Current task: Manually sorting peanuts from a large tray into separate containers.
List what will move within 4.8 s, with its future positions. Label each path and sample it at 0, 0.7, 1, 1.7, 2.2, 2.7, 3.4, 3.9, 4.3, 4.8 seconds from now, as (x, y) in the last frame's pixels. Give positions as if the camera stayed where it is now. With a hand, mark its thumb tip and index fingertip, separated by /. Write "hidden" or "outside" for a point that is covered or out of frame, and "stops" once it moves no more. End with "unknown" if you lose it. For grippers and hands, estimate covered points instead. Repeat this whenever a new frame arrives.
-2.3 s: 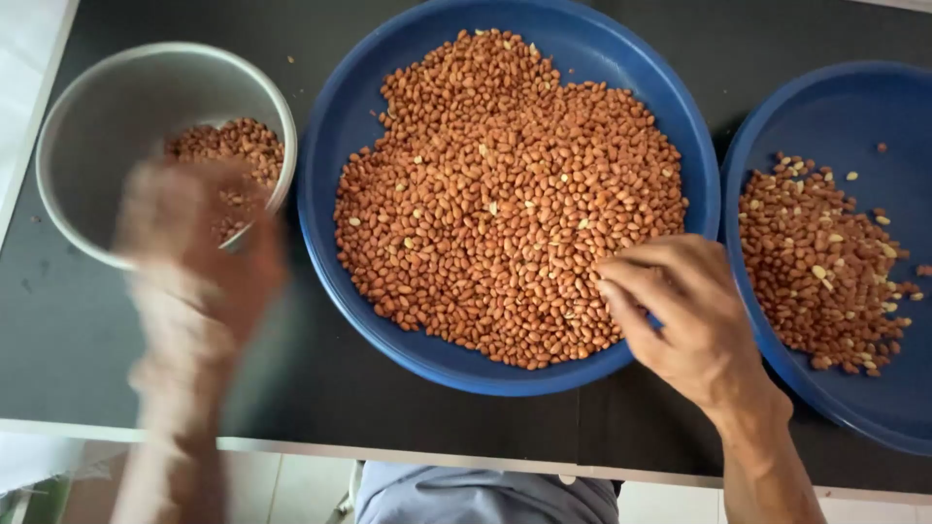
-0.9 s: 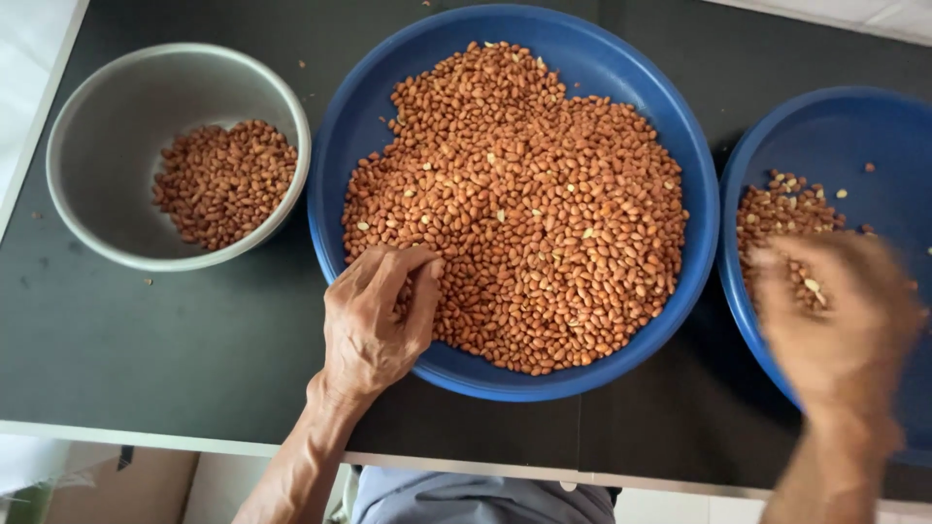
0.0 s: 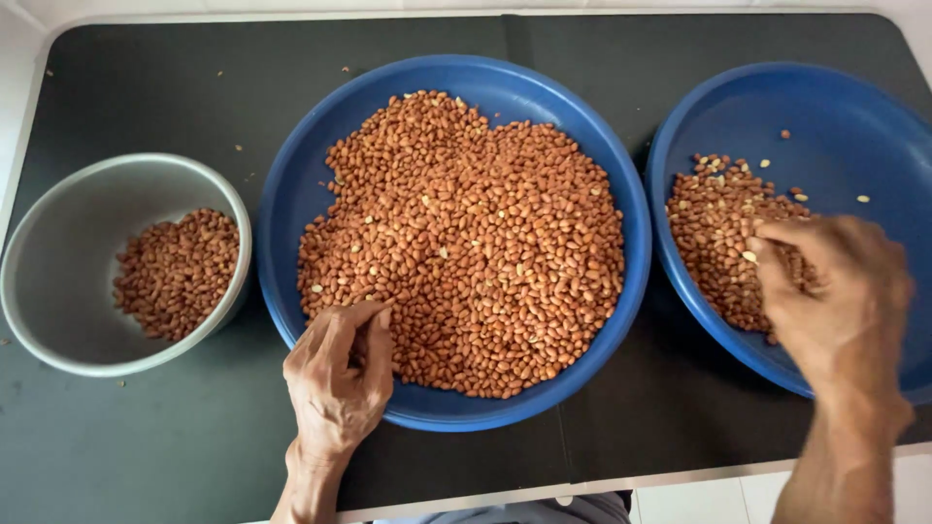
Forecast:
reddish-brown peanut: hidden (579, 275) (667, 272) hidden hidden hidden hidden hidden hidden hidden
left hand: (382, 315)/(383, 313) (380, 314)/(383, 315) (379, 313)/(382, 316) (379, 314)/(381, 315) (378, 313)/(381, 316) (398, 313)/(398, 313) (305, 320)/(324, 304) (460, 327)/(464, 314) (484, 318)/(502, 311) (500, 321)/(520, 319)
right hand: (763, 239)/(763, 231) (586, 279)/(583, 267) (676, 277)/(673, 267) (600, 279)/(595, 262) (640, 267)/(643, 256) (651, 288)/(655, 277) (550, 329)/(542, 316) (591, 254)/(584, 241) (601, 253)/(587, 247) (592, 256)/(576, 253)

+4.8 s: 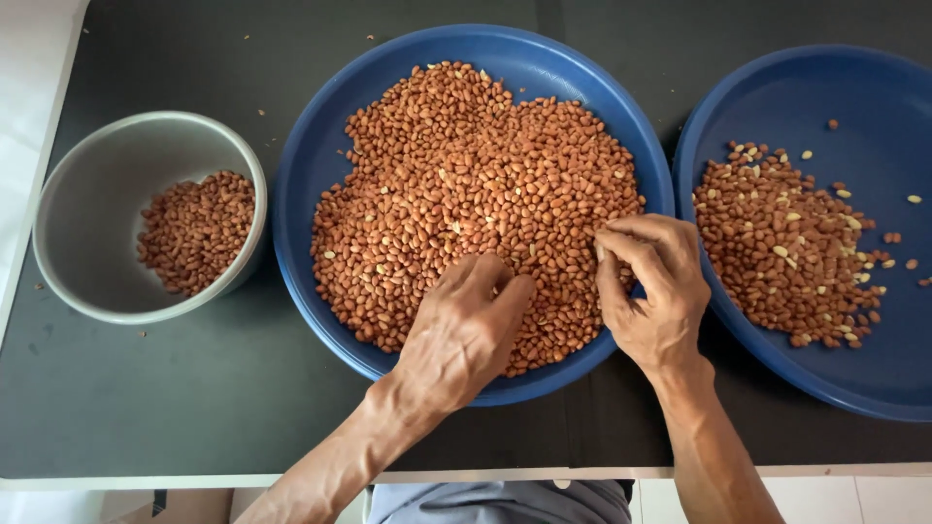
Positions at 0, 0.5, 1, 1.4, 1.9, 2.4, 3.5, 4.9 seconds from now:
left hand: (508, 299)/(529, 299) (473, 285)/(494, 284) (152, 214)/(164, 203) (463, 278)/(486, 276) (491, 283)/(508, 285) (163, 199)/(163, 202) (298, 228)/(314, 232) (465, 294)/(466, 288)

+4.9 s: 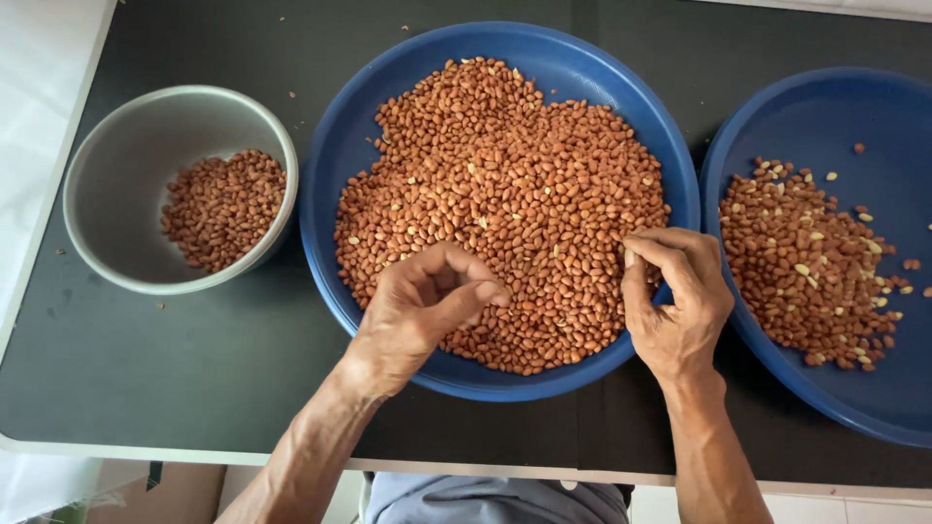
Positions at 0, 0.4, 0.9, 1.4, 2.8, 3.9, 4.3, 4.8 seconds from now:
reddish-brown peanut: (501, 298) (234, 198) hidden hidden hidden hidden hidden hidden
left hand: (498, 289)/(498, 283) (225, 196)/(231, 187) (357, 266)/(363, 261) (342, 261)/(350, 257) (349, 262)/(352, 261) (353, 260)/(359, 257) stops
right hand: (640, 242)/(625, 238) (600, 255)/(603, 240) (484, 306)/(471, 285) (486, 304)/(472, 301) (534, 309)/(515, 304) (522, 290)/(504, 285) (580, 301)/(567, 288) (669, 285)/(666, 280)

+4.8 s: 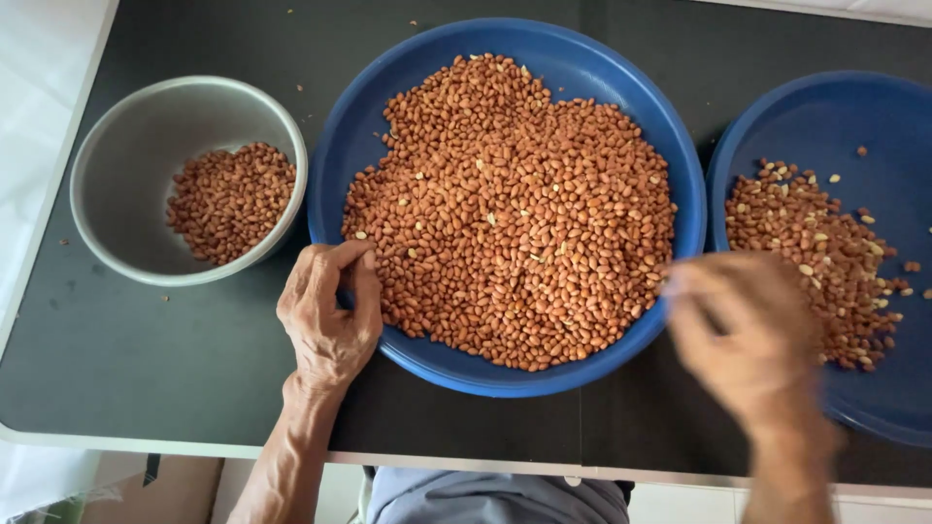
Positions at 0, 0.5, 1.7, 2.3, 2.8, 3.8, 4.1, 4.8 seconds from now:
left hand: (364, 252)/(370, 251) (361, 255)/(365, 251) (486, 291)/(485, 294) (481, 288)/(479, 286) (478, 289)/(476, 287) (526, 289)/(526, 307) (467, 287)/(484, 295) (519, 266)/(528, 281)
right hand: (676, 283)/(674, 278) (504, 294)/(495, 284) (562, 307)/(542, 307) (576, 308)/(572, 299) (552, 314)/(548, 320) (785, 305)/(796, 297) (823, 304)/(825, 294) (656, 316)/(657, 306)

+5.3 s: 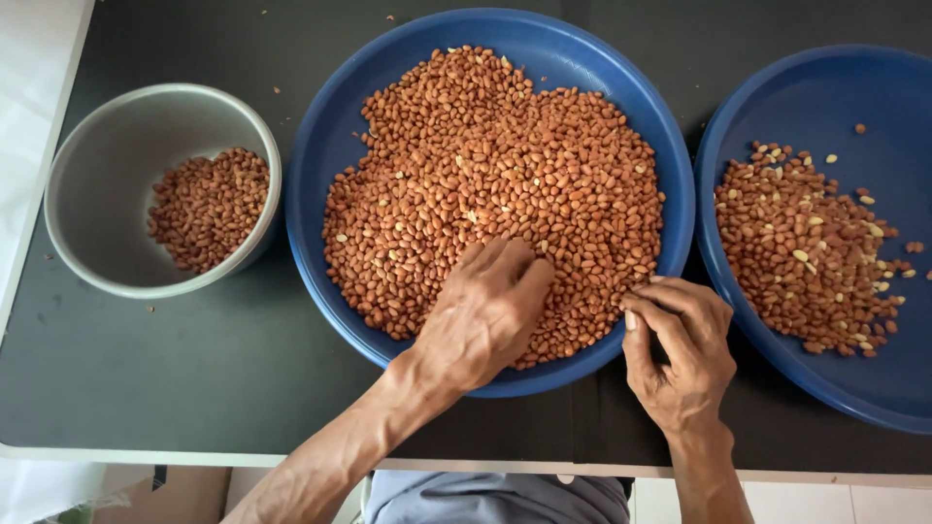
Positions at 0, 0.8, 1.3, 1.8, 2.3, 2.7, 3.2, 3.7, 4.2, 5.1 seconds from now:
left hand: (531, 277)/(530, 296) (322, 234)/(339, 217) (476, 274)/(482, 269) (510, 259)/(510, 275) (371, 249)/(387, 235) (224, 179)/(224, 179) (370, 271)/(338, 215) (389, 206)/(381, 200) (380, 200)/(383, 201) (371, 197)/(375, 200)
right hand: (630, 307)/(625, 300) (632, 307)/(628, 298) (631, 305)/(624, 298) (629, 306)/(622, 297) (632, 308)/(625, 300) (631, 305)/(623, 298) (627, 304)/(628, 286) (628, 204)/(621, 183) (601, 161)/(605, 119) (557, 230)/(538, 210)

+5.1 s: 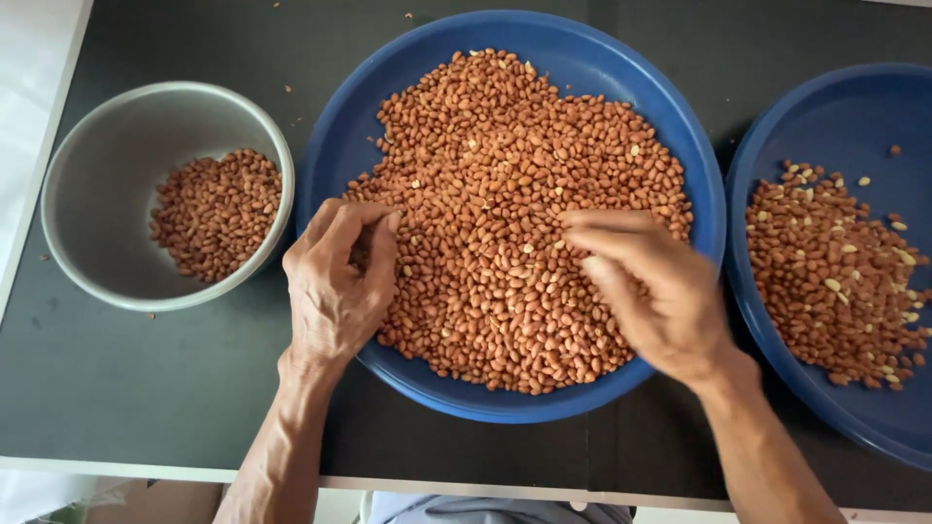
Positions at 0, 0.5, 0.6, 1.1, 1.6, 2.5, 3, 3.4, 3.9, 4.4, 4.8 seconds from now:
left hand: (391, 216)/(394, 219) (384, 216)/(386, 225) (384, 217)/(387, 223) (380, 218)/(387, 227) (388, 218)/(391, 227) (382, 219)/(388, 226) (385, 219)/(391, 225) (388, 217)/(391, 229) (496, 285)/(500, 274) (573, 320)/(586, 335) (373, 267)/(404, 241)
right hand: (590, 261)/(570, 238) (573, 321)/(569, 299) (551, 323)/(536, 302) (535, 301)/(525, 299) (859, 267)/(858, 259) (506, 343)/(490, 330) (577, 341)/(577, 324) unknown

